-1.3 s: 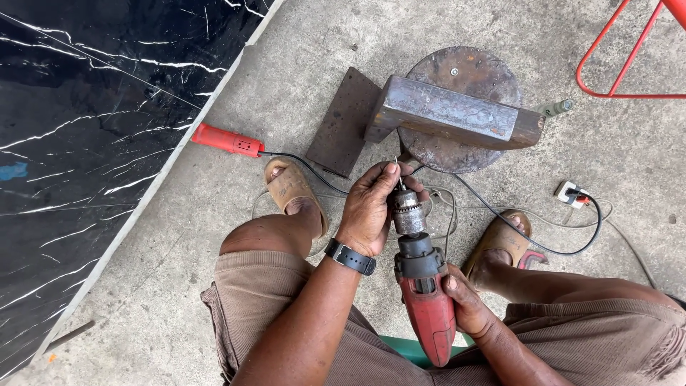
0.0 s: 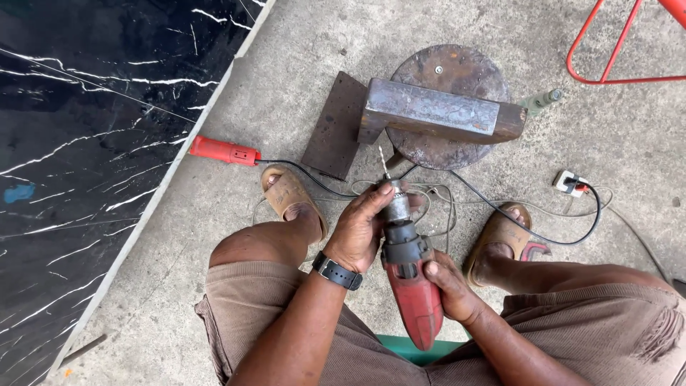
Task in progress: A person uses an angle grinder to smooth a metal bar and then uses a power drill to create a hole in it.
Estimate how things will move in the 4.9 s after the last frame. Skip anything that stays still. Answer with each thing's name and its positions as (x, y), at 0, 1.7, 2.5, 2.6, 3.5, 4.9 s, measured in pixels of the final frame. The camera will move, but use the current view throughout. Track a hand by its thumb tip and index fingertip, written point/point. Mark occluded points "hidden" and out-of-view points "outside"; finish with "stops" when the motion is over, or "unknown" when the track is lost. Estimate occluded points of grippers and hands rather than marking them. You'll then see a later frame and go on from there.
red power drill: (411, 279) (383, 226) (352, 311) (352, 313) (359, 293) (366, 293)
T-handled metal chuck key: hidden (410, 208) (446, 280) (423, 289) (400, 304) (417, 297)
left hand: (395, 192)/(405, 188) (405, 226)/(390, 222) (339, 288)/(371, 270) (338, 292)/(370, 273) (375, 291)/(378, 272) (370, 297)/(381, 272)
right hand: (428, 266)/(404, 271) (409, 214)/(409, 211) (427, 287)/(436, 283) (406, 301)/(412, 290) (381, 320)/(391, 310) (405, 305)/(412, 304)

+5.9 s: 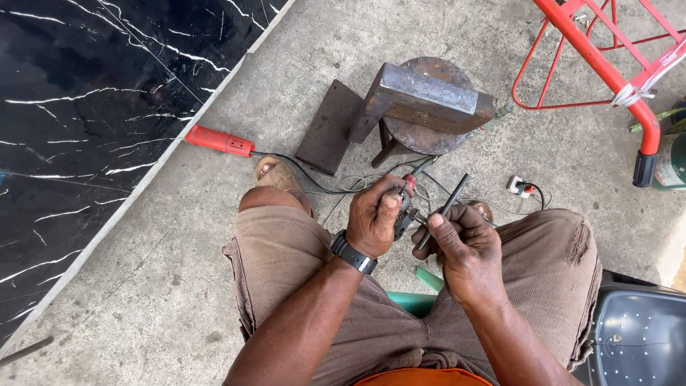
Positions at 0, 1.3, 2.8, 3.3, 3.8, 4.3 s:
red power drill: (400, 210) (406, 224) (380, 204) (388, 192) (384, 206) (387, 187)
T-handled metal chuck key: (442, 212) (446, 243) (413, 209) (435, 210) (413, 180) (356, 162)
left hand: (391, 195)/(408, 198) (435, 244)/(421, 227) (401, 187)/(390, 190) (388, 147)/(387, 162) (375, 172)/(379, 189) (382, 158)/(384, 175)
right hand: (430, 214)/(430, 224) (684, 128)/(676, 76) (399, 213)/(397, 201) (442, 215)/(444, 217) (411, 182)/(417, 196) (359, 171)/(368, 168)

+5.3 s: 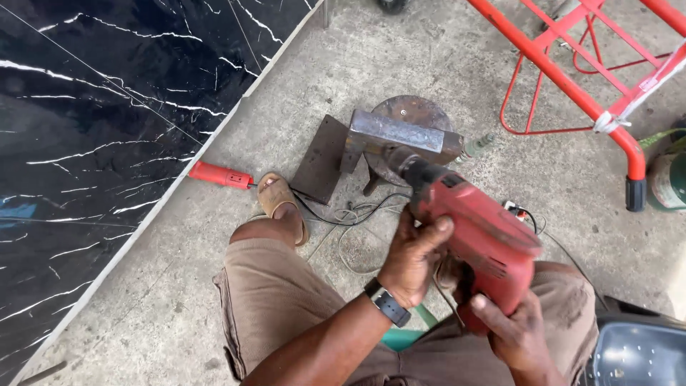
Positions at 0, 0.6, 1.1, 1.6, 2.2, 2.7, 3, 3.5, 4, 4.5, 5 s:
red power drill: (472, 227) (610, 116) (600, 107) (590, 98) (560, 113) (550, 110) (543, 110) (572, 109) (616, 163) (525, 106) (540, 124)
left hand: (449, 228)/(440, 199) (508, 88)/(495, 50) (411, 152)/(407, 122) (414, 152)/(408, 124) (412, 155)/(404, 126) (413, 151)/(406, 120) (413, 150)/(407, 119) (415, 152)/(408, 122) (414, 147)/(408, 118) stops
right hand: (476, 302)/(473, 289) (647, 198)/(632, 175) unknown

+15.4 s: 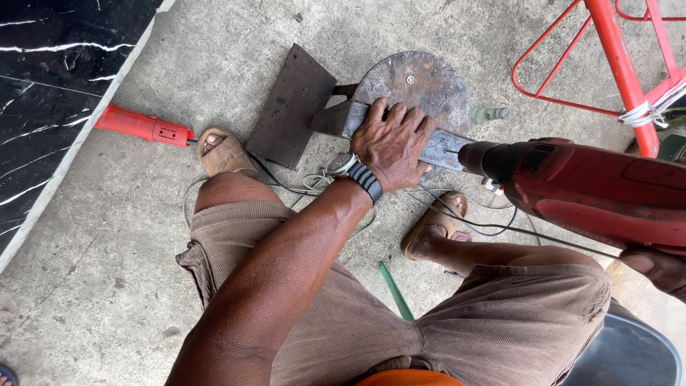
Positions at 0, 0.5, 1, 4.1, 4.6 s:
left hand: (428, 170)/(426, 125) (427, 164)/(429, 111) (428, 164)/(425, 115) (431, 165)/(427, 118) (435, 164)/(432, 115)

